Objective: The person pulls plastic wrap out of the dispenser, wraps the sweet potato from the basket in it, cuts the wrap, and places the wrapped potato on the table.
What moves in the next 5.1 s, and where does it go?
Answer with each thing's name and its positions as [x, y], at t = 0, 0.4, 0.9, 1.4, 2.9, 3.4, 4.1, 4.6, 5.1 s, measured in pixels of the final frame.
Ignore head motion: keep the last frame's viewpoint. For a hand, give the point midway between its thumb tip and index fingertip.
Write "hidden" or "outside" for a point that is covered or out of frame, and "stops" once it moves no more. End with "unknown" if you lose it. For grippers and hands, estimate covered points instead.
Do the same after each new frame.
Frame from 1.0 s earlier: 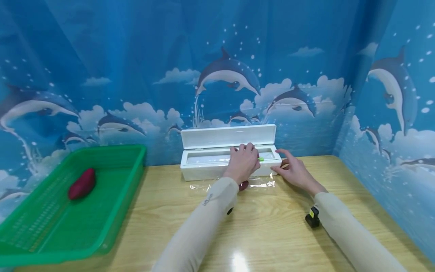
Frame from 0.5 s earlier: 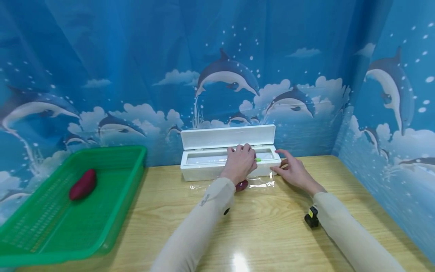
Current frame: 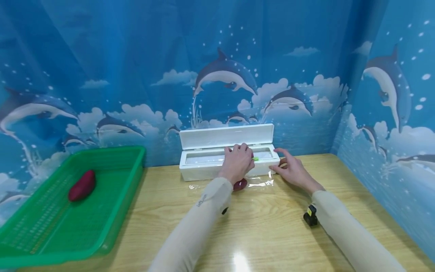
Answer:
clear plastic wrap sheet: [243, 184] [243, 184] [243, 184] [243, 184] [243, 184] [243, 184] [243, 184] [224, 188] [220, 191]
small green cutter slider: [256, 159] [245, 159] [234, 161] [233, 160] [196, 163] [188, 164] hidden hidden hidden
left hand: [251, 159] [240, 160] [229, 161] [228, 161] [192, 163] [184, 164] [200, 164] [206, 167] [202, 177]

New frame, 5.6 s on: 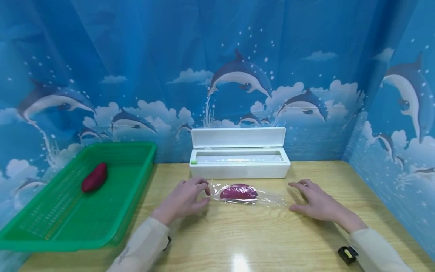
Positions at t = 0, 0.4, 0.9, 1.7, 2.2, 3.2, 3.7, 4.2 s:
clear plastic wrap sheet: [245, 195] [246, 193] [251, 190] [234, 194] [238, 197] [241, 200] stops
left hand: [209, 199] [223, 188] [238, 191] [214, 195] [236, 188] [233, 196] [235, 202] [236, 204]
right hand: [289, 195] [280, 186] [269, 186] [246, 195] [240, 199] [248, 196] [248, 202] [247, 204]

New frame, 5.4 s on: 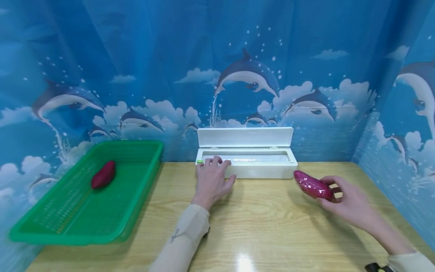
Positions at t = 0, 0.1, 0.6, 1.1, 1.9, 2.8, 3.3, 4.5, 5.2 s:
purple sweet potato: [313, 186] [322, 184] [342, 184] [343, 178] stops
clear plastic wrap sheet: [313, 186] [322, 184] [342, 184] [343, 178] stops
right hand: [318, 192] [327, 190] [341, 186] [344, 179] [341, 181] [336, 171] [295, 159] [278, 156] [282, 149]

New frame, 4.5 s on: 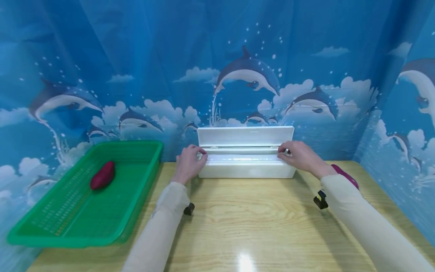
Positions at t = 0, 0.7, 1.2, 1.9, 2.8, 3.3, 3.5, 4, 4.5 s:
clear plastic wrap sheet: [243, 157] [244, 155] [245, 152] [245, 150] [246, 146] [246, 143] [246, 142] [247, 138] [247, 135]
left hand: [206, 155] [205, 150] [205, 143] [202, 137] [200, 129] [199, 125] [199, 122] [197, 116] [196, 110]
right hand: [278, 155] [283, 148] [284, 143] [288, 137] [291, 128] [292, 124] [293, 121] [296, 114] [299, 107]

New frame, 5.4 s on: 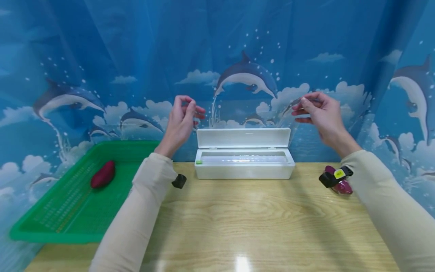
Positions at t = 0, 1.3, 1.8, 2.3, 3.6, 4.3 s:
clear plastic wrap sheet: [245, 131] [247, 150] [249, 168] [250, 187] [250, 201] [244, 206]
left hand: [195, 101] [192, 142] [197, 172] [202, 191] [214, 223] [211, 193]
right hand: [300, 99] [314, 133] [308, 167] [303, 191] [295, 203] [285, 199]

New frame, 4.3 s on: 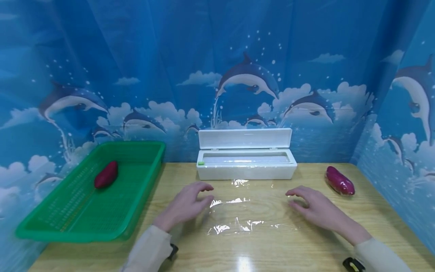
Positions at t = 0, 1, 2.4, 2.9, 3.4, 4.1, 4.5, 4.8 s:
purple sweet potato: [107, 175] hidden hidden hidden [112, 167] [118, 163] [121, 152] [128, 150]
left hand: [213, 194] [159, 164] [126, 164] [115, 175] [114, 178] [121, 166] [123, 156] [131, 157]
right hand: [287, 200] [280, 210] stops

